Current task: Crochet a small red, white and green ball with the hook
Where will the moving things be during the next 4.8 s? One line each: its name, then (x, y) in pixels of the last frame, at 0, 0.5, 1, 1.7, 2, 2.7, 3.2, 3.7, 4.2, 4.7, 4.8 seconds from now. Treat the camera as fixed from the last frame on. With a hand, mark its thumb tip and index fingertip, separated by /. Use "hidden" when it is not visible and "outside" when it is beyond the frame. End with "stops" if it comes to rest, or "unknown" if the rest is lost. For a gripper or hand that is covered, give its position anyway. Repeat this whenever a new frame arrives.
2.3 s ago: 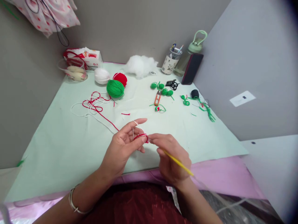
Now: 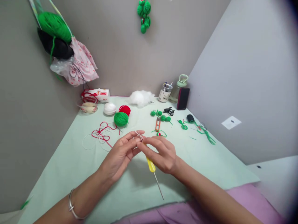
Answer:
yellow-handled crochet hook: (151, 166) (143, 153) (137, 154) (131, 154) (128, 150) (129, 151) stops
red and white crochet piece: (142, 149) (133, 142) (131, 144) (125, 139) stops
orange thread snips: (158, 124) (158, 124) (159, 119) (153, 117) (143, 132) (136, 139) (135, 138) (135, 138) (135, 139) (141, 132) (147, 126)
small green crochet ball: (153, 113) (153, 113) (153, 113) (142, 115) (140, 115) stops
white yarn strand: (101, 145) (102, 136) (103, 137) (100, 135) stops
left hand: (143, 136)/(143, 132) (136, 136)/(133, 135) (133, 139)/(131, 137) (128, 134)/(125, 132) (123, 131)/(120, 129) (126, 132)/(122, 131) (125, 132)/(121, 132) (125, 132)/(122, 132) (126, 133)/(124, 133) stops
right hand: (146, 149)/(134, 149) (139, 142)/(133, 132) (152, 125)/(152, 126) (153, 120)/(152, 120) (147, 128)/(142, 136) (139, 134)/(133, 142) (138, 136)/(133, 138) (138, 136)/(132, 137) (137, 137)/(133, 138) (143, 131)/(139, 131) (148, 126)/(144, 126)

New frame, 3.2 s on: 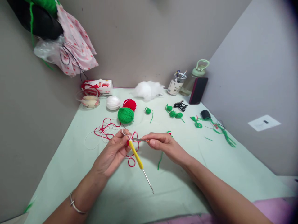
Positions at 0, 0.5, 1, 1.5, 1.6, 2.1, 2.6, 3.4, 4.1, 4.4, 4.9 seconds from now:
yellow-handled crochet hook: (138, 159) (136, 159) (137, 162) (137, 162) (137, 162) (137, 163) (137, 163) (139, 166) (142, 168) stops
red and white crochet piece: (128, 142) (128, 142) (130, 144) (130, 144) (130, 144) (130, 145) (129, 146) (132, 149) (134, 151) stops
orange thread snips: (142, 140) (142, 140) (143, 141) (149, 133) (156, 124) (169, 119) stops
white yarn strand: (101, 139) (101, 139) (101, 139) (100, 139) (100, 139) (99, 140) (97, 142) stops
left hand: (131, 135)/(127, 134) (131, 136)/(128, 134) (132, 138)/(130, 136) (133, 138)/(130, 136) (133, 138)/(130, 137) (132, 139)/(129, 137) (132, 140)/(129, 138) (134, 141)/(133, 141) (138, 144)/(134, 144) stops
right hand: (148, 141)/(140, 142) (147, 142)/(140, 140) (146, 142)/(140, 142) (153, 134)/(147, 133) (158, 128)/(153, 126) (169, 120)/(168, 119) (175, 122)/(171, 122) (170, 124)/(168, 125) stops

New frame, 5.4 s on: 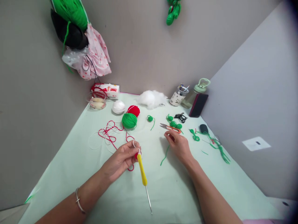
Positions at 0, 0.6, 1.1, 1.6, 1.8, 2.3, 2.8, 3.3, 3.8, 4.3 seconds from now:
yellow-handled crochet hook: (142, 172) (158, 183) (204, 206) (211, 202) (209, 199) (210, 215) (206, 222) (195, 219) (194, 199) (206, 194)
red and white crochet piece: (136, 155) (145, 163) (174, 197) (199, 213) (194, 207) (180, 205) (176, 190) (170, 183) (170, 186) (170, 186)
white yarn strand: (104, 140) (110, 149) (122, 173) (144, 176) (132, 151) (141, 173) (129, 159) stops
left hand: (141, 148)/(138, 149) (150, 154)/(146, 154) (178, 198)/(171, 184) (139, 172)/(134, 174) (118, 147)/(115, 139) (160, 180)/(171, 209) (182, 193)/(172, 167) (180, 190)/(168, 167) (176, 189)/(169, 169) (175, 186)/(167, 166)
right hand: (167, 135)/(165, 137) (155, 175)/(148, 162) (188, 194)/(180, 192) (198, 206)/(197, 200) (196, 201)/(192, 195) (179, 198)/(180, 198) (179, 191)/(180, 191) (176, 188)/(174, 185) (173, 183)/(171, 179) (184, 188)/(180, 183)

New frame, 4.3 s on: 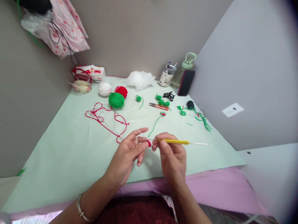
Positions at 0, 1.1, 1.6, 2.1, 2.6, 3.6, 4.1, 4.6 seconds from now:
yellow-handled crochet hook: (177, 142) (178, 168) (179, 146) (181, 143) (177, 137) (176, 160) (177, 137) (160, 174)
right hand: (160, 141)/(157, 138) (156, 151)/(148, 148) (161, 143)/(155, 143) (164, 141)/(159, 141) (167, 138)/(160, 142) (158, 148)/(152, 144) (167, 137)/(160, 140) (154, 151)/(146, 146)

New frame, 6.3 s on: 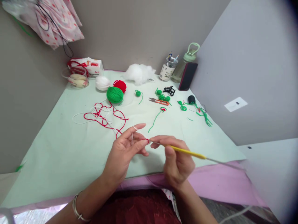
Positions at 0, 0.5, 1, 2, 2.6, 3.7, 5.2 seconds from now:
yellow-handled crochet hook: (189, 152) (191, 152) (189, 155) (162, 166) (178, 136) (181, 135) (180, 134)
left hand: (149, 138)/(145, 125) (149, 137)/(149, 128) (147, 139)/(146, 128) (150, 138)/(148, 126) (150, 139)/(151, 128) (149, 139)/(149, 127) (148, 138)/(147, 127)
right hand: (166, 146)/(159, 143) (168, 144)/(160, 143) (164, 147)/(157, 145) (154, 145)/(147, 140) (164, 135)/(157, 136) (169, 135)/(159, 138) (168, 135)/(158, 137)

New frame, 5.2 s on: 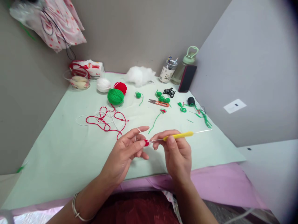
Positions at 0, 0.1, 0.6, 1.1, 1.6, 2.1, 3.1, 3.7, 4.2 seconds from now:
yellow-handled crochet hook: (180, 136) (184, 141) (182, 153) (174, 159) (178, 134) (184, 153) (179, 135) (168, 170) (163, 168)
right hand: (168, 136)/(159, 139) (167, 139)/(157, 139) (160, 145)/(152, 141) (157, 145)/(151, 140) (169, 135)/(160, 138) (161, 145)/(153, 141) (168, 135)/(159, 138) (156, 149)/(148, 143) (155, 146)/(147, 143)

